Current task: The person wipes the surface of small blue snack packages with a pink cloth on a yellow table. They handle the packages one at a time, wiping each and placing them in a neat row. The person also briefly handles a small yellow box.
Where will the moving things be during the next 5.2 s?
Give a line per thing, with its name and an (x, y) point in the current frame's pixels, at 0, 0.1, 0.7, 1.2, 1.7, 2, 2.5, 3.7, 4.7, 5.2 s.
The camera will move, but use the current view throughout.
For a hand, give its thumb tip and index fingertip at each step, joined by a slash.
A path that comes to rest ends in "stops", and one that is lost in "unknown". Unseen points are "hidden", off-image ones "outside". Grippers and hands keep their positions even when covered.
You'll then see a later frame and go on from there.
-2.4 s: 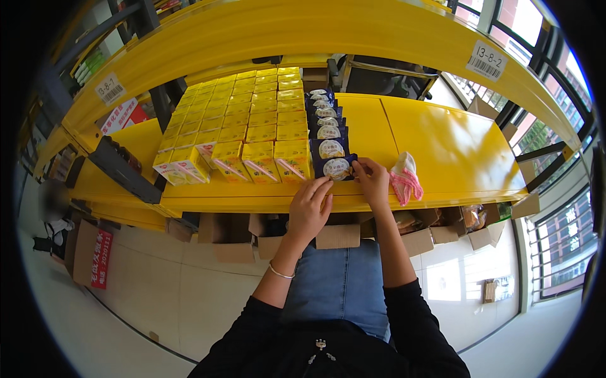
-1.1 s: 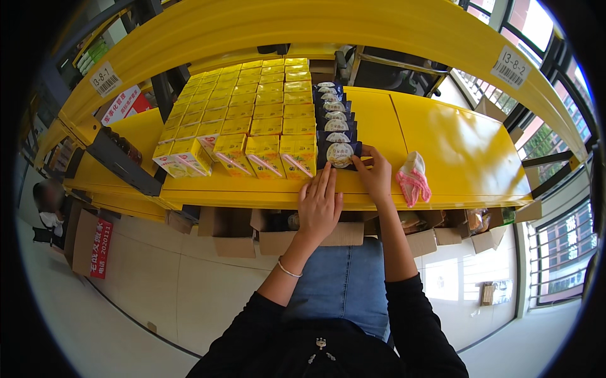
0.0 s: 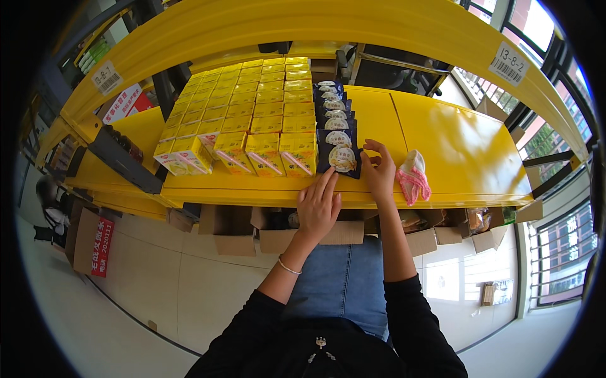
small blue snack package: hidden hidden hidden hidden hidden hidden hidden (380, 190) (395, 178) (401, 177)
pink and white cloth: (413, 178) (413, 178) (413, 178) (413, 178) (413, 178) (413, 178) (413, 178) (413, 178) (428, 164) (380, 180)
left hand: (338, 193)/(335, 174) (339, 193)/(335, 174) (335, 219)/(336, 199) (280, 220)/(283, 215) (290, 207)/(293, 207) (292, 209)/(296, 210) (286, 209)/(289, 211) (368, 202)/(362, 180) (369, 204)/(379, 185) (367, 205)/(373, 191)
right hand: (362, 154)/(367, 142) (363, 154)/(368, 141) (369, 177)/(366, 178) (297, 225)/(293, 215) (291, 212)/(293, 205) (289, 217)/(292, 210) (283, 223)/(291, 212) (384, 204)/(386, 180) (426, 175)/(424, 168) (379, 197)/(376, 179)

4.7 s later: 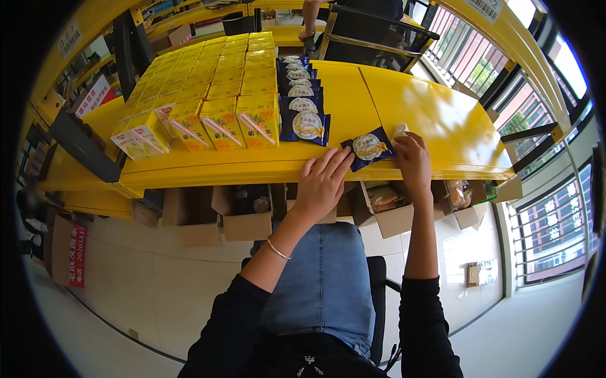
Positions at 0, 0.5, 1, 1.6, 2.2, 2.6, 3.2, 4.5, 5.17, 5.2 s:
pink and white cloth: (402, 133) (351, 147) (373, 135) (369, 147) (390, 132) (365, 134) (366, 161) hidden (362, 135) (368, 135)
left hand: (341, 178)/(351, 155) (339, 179)/(344, 163) (338, 179)/(350, 158) (338, 179)/(350, 156) (339, 179)/(351, 157) (340, 180)/(350, 158) (340, 182)/(353, 158) (363, 169)/(364, 155) (354, 178)/(359, 159) (354, 178)/(359, 160)
right hand: (401, 145)/(399, 138) (351, 167)/(347, 147) (371, 150)/(373, 138) (377, 168)/(368, 153) (395, 156)/(391, 139) (374, 146)/(368, 134) (376, 185)/(366, 169) (389, 138)/(384, 134) (371, 152)/(366, 142) (374, 150)/(369, 141)

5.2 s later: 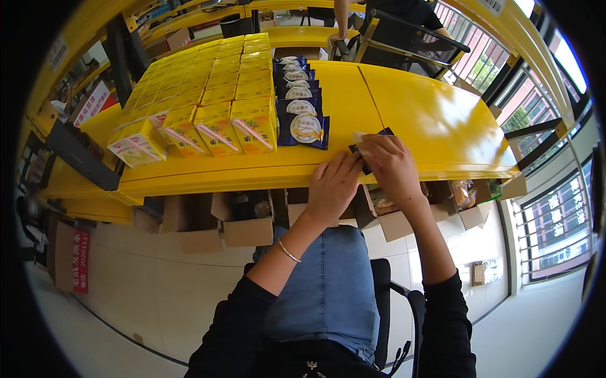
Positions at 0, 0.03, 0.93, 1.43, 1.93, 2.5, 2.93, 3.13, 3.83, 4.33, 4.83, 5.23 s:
small blue snack package: (371, 149) (371, 151) (375, 148) (379, 145) (378, 145) (379, 143) (389, 148) (375, 148) (371, 148) (375, 149) (374, 149) (382, 148)
pink and white cloth: (361, 140) (366, 139) (390, 146) (371, 170) (411, 140) (439, 166) (439, 166) (439, 166) (364, 156) (416, 139) (423, 175) (410, 135)
left hand: (356, 181)/(360, 162) (356, 181)/(361, 162) (357, 181)/(365, 163) (357, 184)/(371, 163) (356, 185)/(372, 163) (354, 186)/(371, 163) (350, 188)/(366, 157) (352, 188)/(367, 156) (351, 187)/(365, 161) (351, 185)/(366, 160) (352, 186)/(365, 163) (353, 183)/(373, 161)
right hand: (373, 153)/(368, 144) (376, 152)/(371, 142) (403, 160)/(398, 149) (391, 175)/(384, 167) (417, 142)/(415, 137) (393, 146)/(401, 148) (393, 156)/(396, 149) (378, 170)/(374, 159) (374, 154)/(368, 144) (419, 134)/(419, 130) (410, 160)/(410, 156) (414, 133)/(413, 123)

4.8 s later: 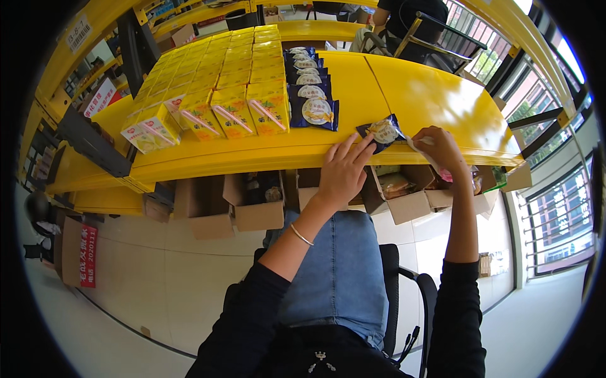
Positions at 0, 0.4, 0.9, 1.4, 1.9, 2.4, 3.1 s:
small blue snack package: (382, 132) (389, 131) (385, 132) (395, 130) (368, 149) (356, 168) (342, 171)
pink and white cloth: (429, 156) (415, 119) (428, 131) stops
left hand: (361, 168)/(373, 146) (362, 166)/(381, 143) (365, 173)/(378, 148) (365, 174)/(377, 151) (349, 162)/(343, 134) (331, 154)/(328, 154) (318, 167)/(313, 158)
right hand: (416, 143)/(416, 140) (419, 118)/(418, 109) (389, 162)/(384, 160) (404, 149)/(406, 151) (395, 148)/(394, 144) (379, 150)/(378, 153) (366, 154)/(367, 155)

